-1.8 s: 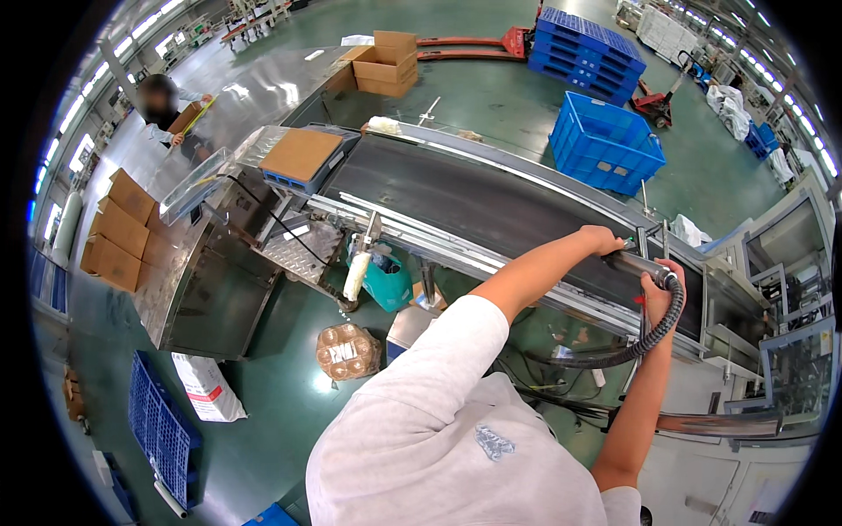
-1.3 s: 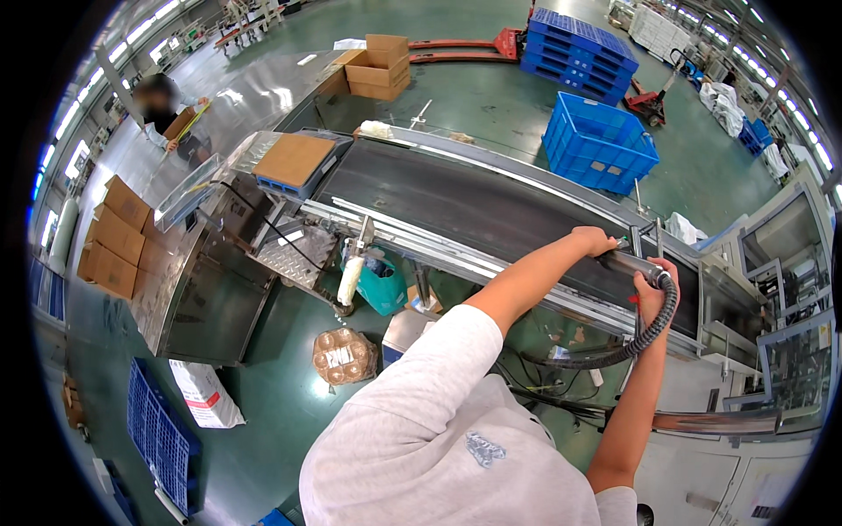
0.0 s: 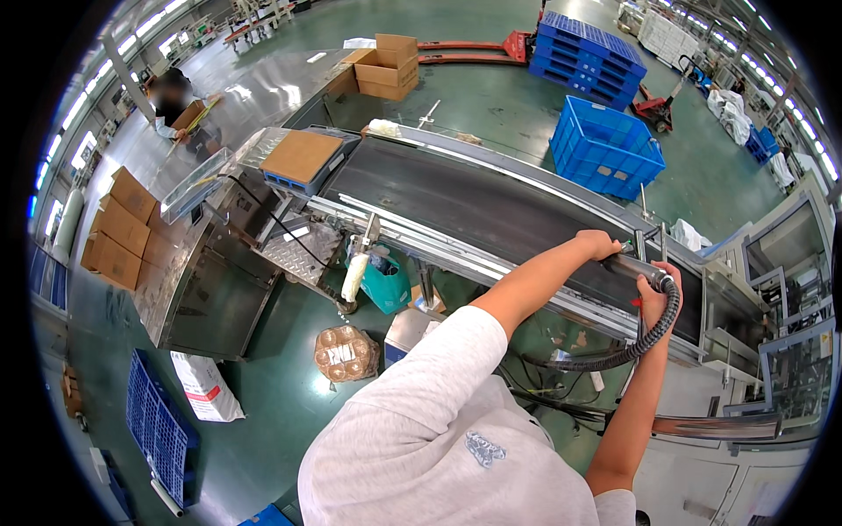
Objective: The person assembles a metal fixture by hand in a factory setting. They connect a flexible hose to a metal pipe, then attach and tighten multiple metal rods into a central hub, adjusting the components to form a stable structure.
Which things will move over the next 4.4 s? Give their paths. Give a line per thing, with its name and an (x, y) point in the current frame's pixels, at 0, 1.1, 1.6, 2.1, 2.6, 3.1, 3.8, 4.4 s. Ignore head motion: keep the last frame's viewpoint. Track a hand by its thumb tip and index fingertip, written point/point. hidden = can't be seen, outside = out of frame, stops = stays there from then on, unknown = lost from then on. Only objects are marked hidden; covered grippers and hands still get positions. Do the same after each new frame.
left hand: (619, 243)/(600, 254) (612, 246)/(595, 254) (608, 241)/(594, 250) (584, 223)/(578, 248) (490, 358)/(490, 369) (573, 430)/(572, 432) (612, 465)/(613, 460) (611, 458)/(609, 451)
right hand: (644, 275)/(658, 264) (642, 280)/(657, 268) (639, 284)/(656, 272) (626, 278)/(663, 266) (564, 417)/(564, 404) (571, 509)/(565, 500) outside (603, 506)/(599, 501)

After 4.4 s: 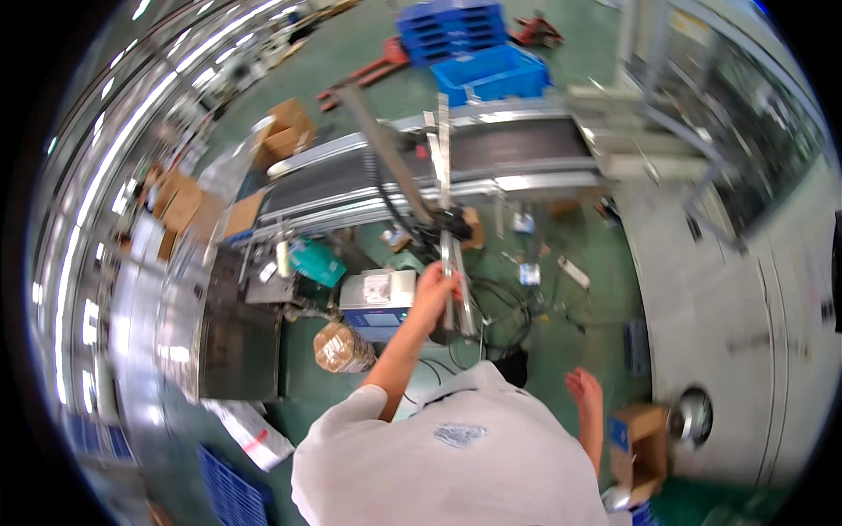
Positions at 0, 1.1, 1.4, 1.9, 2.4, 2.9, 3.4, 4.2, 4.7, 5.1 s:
left hand: (457, 275)/(456, 271) (458, 274)/(457, 275) (460, 276)/(452, 285) (461, 270)/(453, 277) (458, 264)/(457, 272) (461, 264)/(457, 270) (461, 260)/(461, 272) (447, 260)/(442, 264) (467, 274)/(449, 272) (437, 245)/(433, 245)
right hand: (583, 374)/(577, 371) (475, 171)/(469, 180) (439, 177)/(442, 189) (444, 180)/(453, 189) (458, 230)/(454, 207) (466, 219)/(440, 205) (453, 227)/(455, 202) (417, 196)/(425, 197) (426, 206)/(421, 216) (400, 197)/(395, 200)

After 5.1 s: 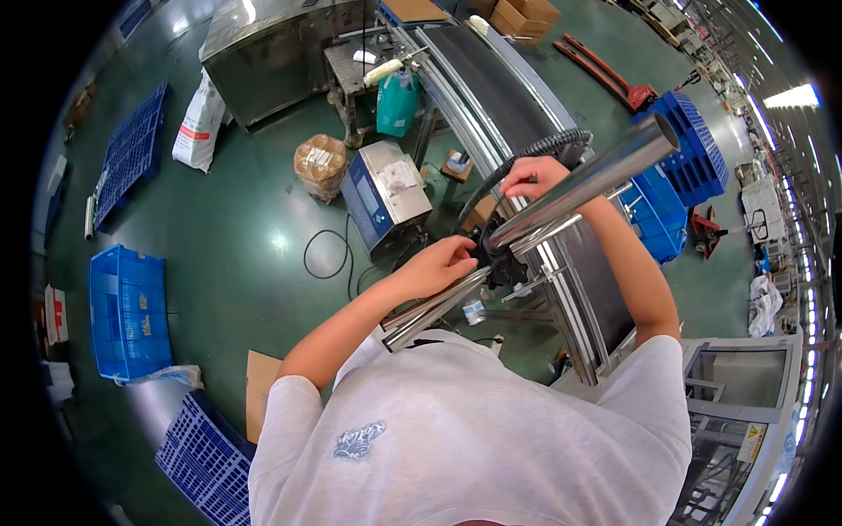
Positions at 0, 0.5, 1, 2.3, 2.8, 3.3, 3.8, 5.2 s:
left hand: (472, 263)/(470, 253) (476, 250)/(467, 254) (454, 204)/(451, 213) (452, 295)/(441, 289) stops
right hand: (511, 196)/(506, 190) (516, 187)/(514, 181) (496, 216)/(491, 219) (499, 235)/(488, 225) (494, 211)/(487, 214) (500, 227)/(494, 217) (496, 214)/(503, 225) (509, 225)/(502, 215)

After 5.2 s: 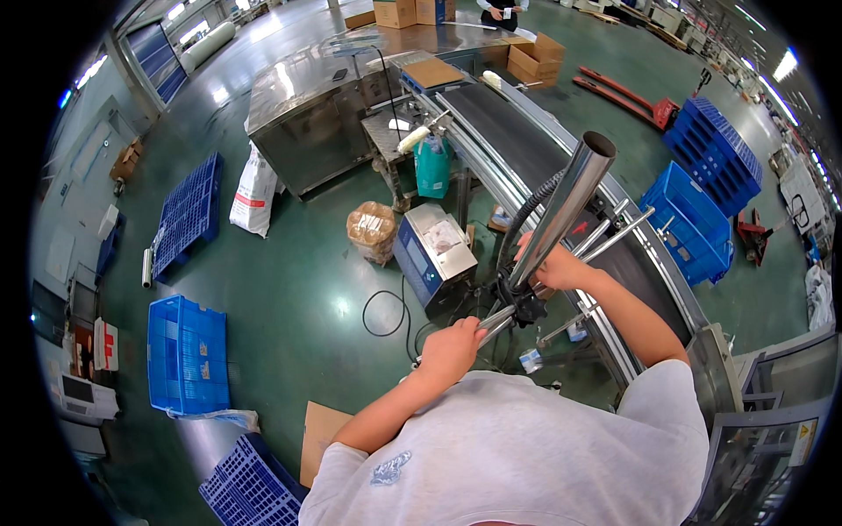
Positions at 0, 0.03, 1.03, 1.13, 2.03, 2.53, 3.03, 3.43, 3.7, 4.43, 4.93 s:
steel rod with black cross clamp: (521, 304) (522, 303) (521, 305) (523, 304) (550, 269) (548, 262) (538, 261) stops
left hand: (483, 333)/(473, 330) (483, 333)/(473, 330) (502, 315)/(490, 289) (507, 295)/(490, 278) (539, 270)/(534, 244) (529, 280)/(523, 229) (513, 283)/(523, 256) (504, 281)/(517, 260) (505, 277)/(519, 255) (509, 276)/(524, 264) (507, 273)/(527, 261)
right hand: (531, 266)/(521, 257) (531, 263)/(523, 254) (551, 292)/(539, 303) (551, 294)/(536, 298) (573, 277)/(557, 257) (576, 270)/(558, 248) (547, 270)/(545, 250) (535, 269)/(539, 246) (537, 268)/(539, 244) (542, 270)/(536, 248) (547, 270)/(536, 248)

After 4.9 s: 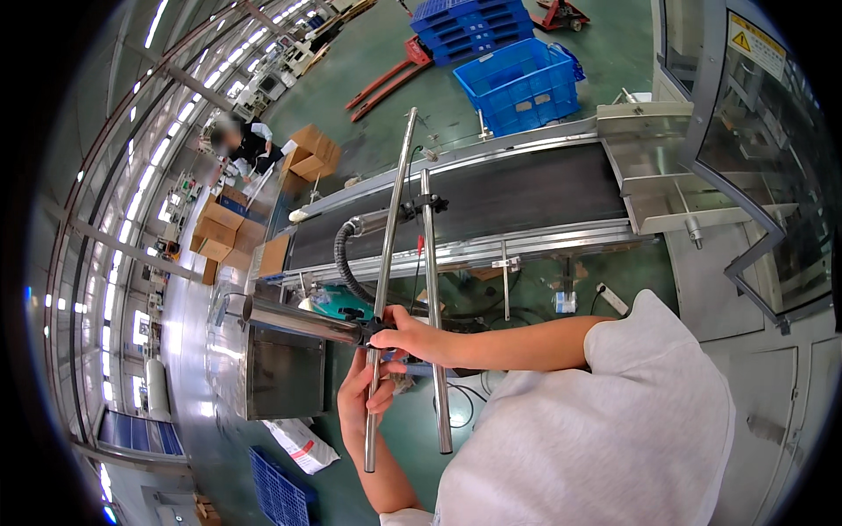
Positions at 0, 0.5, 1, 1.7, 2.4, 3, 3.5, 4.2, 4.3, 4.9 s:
steel rod with black cross clamp: (375, 333) (378, 336) (384, 336) (390, 339) (395, 334) (394, 329) (398, 315) stops
left hand: (365, 365)/(374, 338) (361, 352)/(392, 349) (373, 350)/(384, 346) (379, 352)/(383, 349) (385, 349)/(387, 333) (389, 344)/(389, 324) (394, 338)/(396, 320) stops
right hand: (372, 338)/(375, 319) (365, 330)/(377, 342) (374, 329)/(383, 338) (378, 330)/(393, 349) (387, 311)/(395, 335) (360, 312)/(366, 315) (364, 307)/(365, 305) (354, 306)/(371, 309) (356, 304)/(374, 306) (377, 305)/(372, 306)

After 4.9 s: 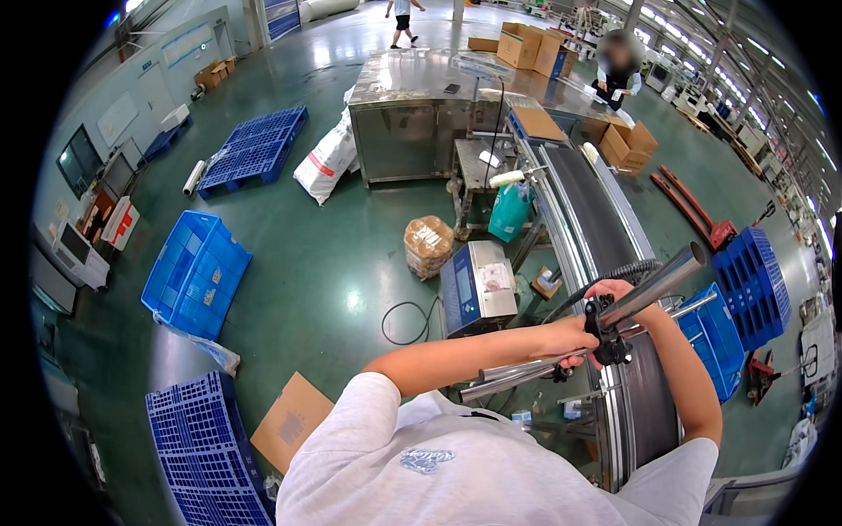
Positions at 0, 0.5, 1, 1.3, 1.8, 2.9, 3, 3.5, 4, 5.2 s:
right hand: (600, 305)/(593, 297) (615, 312)/(600, 289) (613, 310)/(603, 297) (600, 291)/(593, 293) (609, 299)/(599, 267) (610, 306)/(599, 297) (607, 300)/(598, 302) (606, 296)/(597, 297) (589, 311)/(585, 303) (591, 295)/(587, 307)

